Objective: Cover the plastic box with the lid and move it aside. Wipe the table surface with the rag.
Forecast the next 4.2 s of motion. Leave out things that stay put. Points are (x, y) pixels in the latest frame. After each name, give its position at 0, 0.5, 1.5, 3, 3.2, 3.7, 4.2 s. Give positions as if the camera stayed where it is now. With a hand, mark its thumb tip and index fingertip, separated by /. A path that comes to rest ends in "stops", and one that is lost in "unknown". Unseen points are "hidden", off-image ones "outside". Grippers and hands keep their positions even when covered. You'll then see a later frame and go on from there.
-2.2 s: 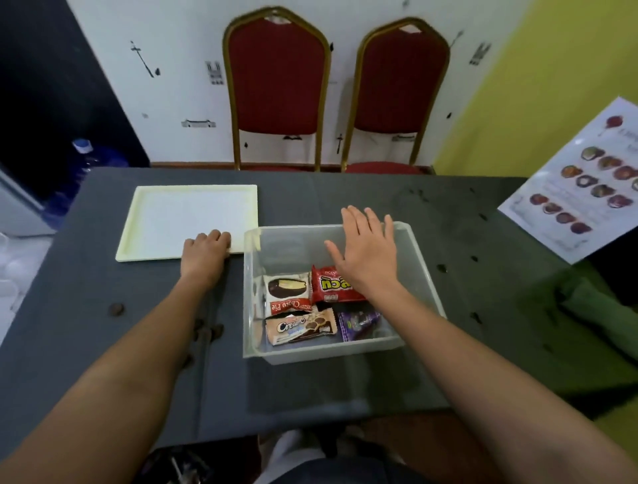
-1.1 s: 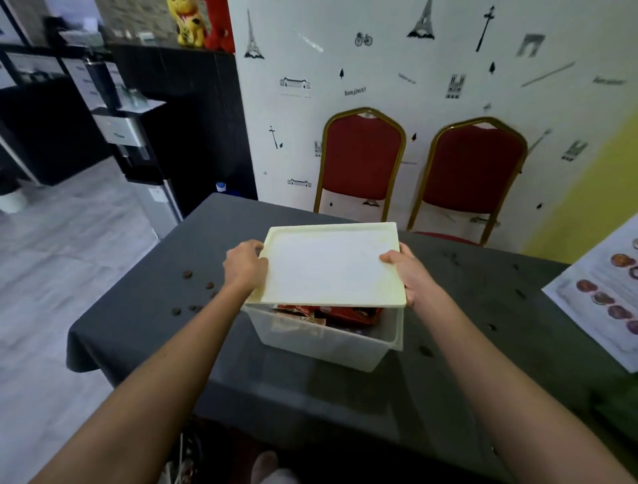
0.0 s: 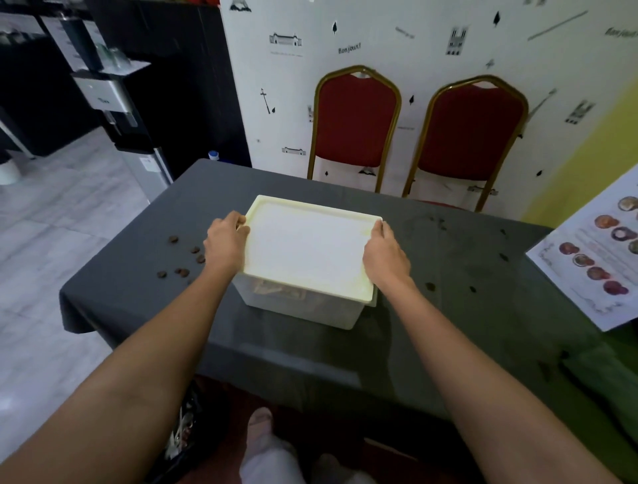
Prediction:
white lid with pale yellow rim: (308, 247) (306, 245) (269, 175) (227, 153) stops
clear plastic box of snacks: (302, 289) (302, 289) (267, 212) (222, 179) stops
green rag with neon stripe: (604, 379) (604, 379) (604, 379) (604, 379) (604, 379) (604, 379) outside
left hand: (243, 224)/(241, 220) (313, 208)/(310, 191) (197, 161)/(208, 156) (246, 160)/(242, 149) (321, 181)/(322, 165) (493, 329)/(496, 304) (507, 355)/(505, 327)
right hand: (372, 245)/(381, 219) (340, 221)/(343, 196) (327, 170)/(331, 176) (300, 178)/(312, 168) (384, 213)/(396, 204) (599, 374)/outside (606, 387)/(631, 357)

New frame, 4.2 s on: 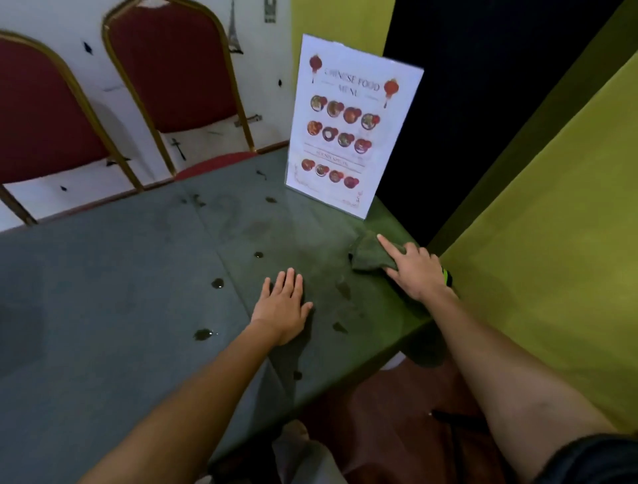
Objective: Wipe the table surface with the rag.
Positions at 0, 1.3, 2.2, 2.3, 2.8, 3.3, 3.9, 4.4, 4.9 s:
green rag with neon stripe: (399, 262) outside outside outside outside outside hidden hidden outside
left hand: (310, 299)/(299, 271) outside outside outside outside outside outside outside outside
right hand: (381, 265)/(382, 231) outside outside outside outside outside outside outside outside

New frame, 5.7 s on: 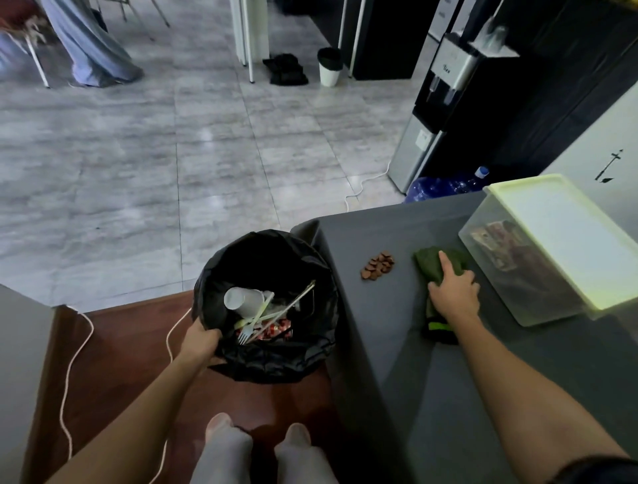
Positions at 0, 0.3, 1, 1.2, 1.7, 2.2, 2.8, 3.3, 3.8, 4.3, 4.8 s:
green rag with neon stripe: (442, 291) (421, 271) (342, 270) (405, 273) (405, 274) (405, 274) (405, 274) (405, 274) (406, 265) (479, 336) outside
trash bin with black liner: (267, 305) (269, 309) (269, 310) (270, 310) (258, 315) (245, 337) (248, 344) (265, 335) stops
left hand: (216, 338)/(219, 317) (218, 346)/(224, 326) (221, 345)/(224, 321) (221, 346)/(224, 321) (206, 352)/(210, 332) (204, 361)/(207, 349) (222, 363)/(220, 357) (263, 295)/(261, 270) (373, 285)/(371, 256) (410, 305)/(413, 284) outside/(551, 479)
right hand: (429, 280)/(444, 252) (412, 258)/(421, 236) (336, 263)/(332, 235) (393, 264)/(396, 238) (302, 284)/(302, 259) (294, 326)/(291, 315) (280, 340)/(288, 327) (295, 273)/(299, 247) (387, 272)/(405, 237) (463, 326)/(487, 295) outside

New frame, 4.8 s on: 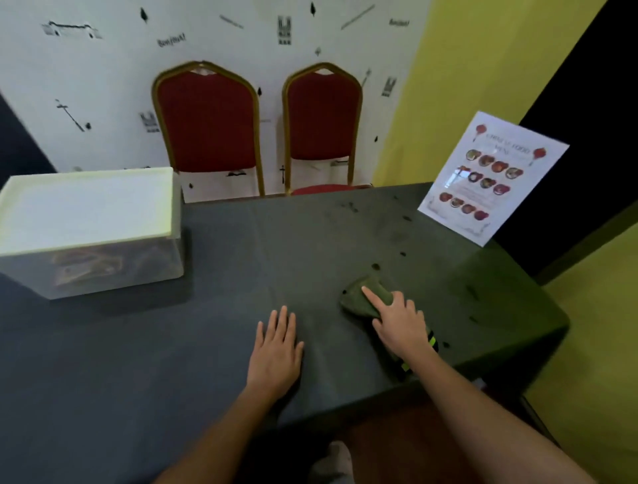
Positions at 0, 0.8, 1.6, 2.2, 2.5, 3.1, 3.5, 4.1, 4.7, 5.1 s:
green rag with neon stripe: (387, 319) (400, 264) (398, 264) (472, 311) (466, 362) (486, 340) (491, 299) (446, 262) (418, 250) (399, 217)
left hand: (301, 338)/(290, 309) (339, 326)/(328, 300) (344, 326)/(328, 302) (375, 323)/(366, 296) (396, 320)/(390, 295) (403, 298)/(390, 276) (402, 299)/(390, 277) (405, 302)/(390, 278) (344, 261)/(329, 246) (341, 258)/(325, 249)
right hand: (371, 316)/(366, 282) (380, 260)/(373, 241) (381, 261)/(365, 248) (452, 302)/(437, 281) (449, 379)/(425, 343) (474, 356)/(446, 328) (470, 305)/(449, 289) (424, 267)/(406, 254) (400, 260)/(382, 245) (381, 219)/(366, 207)

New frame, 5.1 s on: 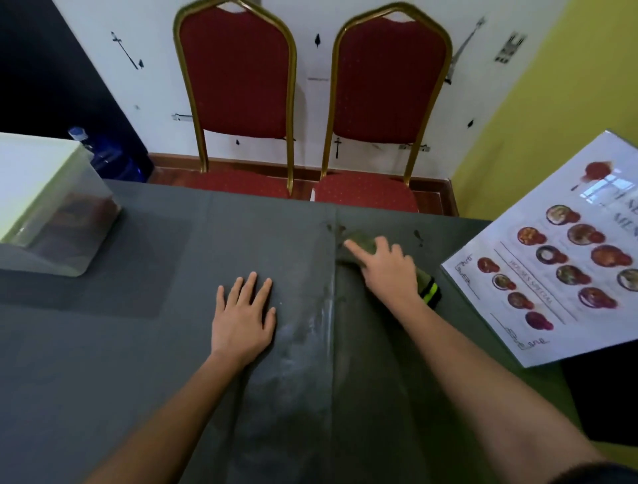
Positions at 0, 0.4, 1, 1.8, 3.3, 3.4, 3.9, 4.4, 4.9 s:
green rag with neon stripe: (389, 267) (352, 254) (395, 238) (423, 301) (328, 227) (322, 250) (361, 279) (392, 373) (431, 432)
left hand: (270, 305)/(265, 281) (263, 255)/(259, 231) (262, 256)/(256, 233) (353, 278)/(353, 251) (255, 268)/(256, 244) (248, 267)/(249, 242) (254, 339)/(249, 315) (277, 405)/(268, 358) (308, 441)/(295, 388)
right hand: (363, 262)/(347, 238) (331, 255)/(309, 236) (381, 224)/(378, 197) (409, 279)/(424, 248) (311, 213)/(300, 192) (301, 242)/(285, 219) (343, 257)/(330, 234) (362, 372)/(329, 356) (400, 440)/(365, 417)

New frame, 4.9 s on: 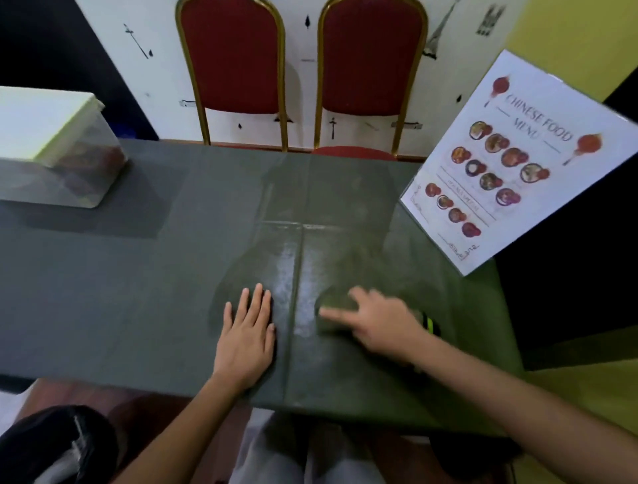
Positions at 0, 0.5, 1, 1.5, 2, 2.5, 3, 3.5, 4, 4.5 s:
green rag with neon stripe: (377, 321) (441, 340) (425, 300) (415, 406) (339, 395) (266, 355) (252, 333) (279, 188) (257, 349) (342, 347)
left hand: (272, 322)/(266, 290) (330, 331)/(323, 299) (334, 330)/(328, 295) (212, 331)/(211, 301) (192, 330)/(191, 299) (180, 333)/(187, 303) (177, 301)/(173, 280) (185, 303)/(174, 280) (178, 307)/(175, 284) (256, 346)/(258, 310)
right hand: (352, 329)/(322, 310) (417, 310)/(408, 278) (409, 278)/(403, 249) (397, 366)/(406, 332) (322, 377)/(313, 334) (244, 361)/(216, 339) (235, 358)/(202, 356) (260, 179)/(250, 167) (236, 381)/(209, 375) (320, 323)/(310, 290)

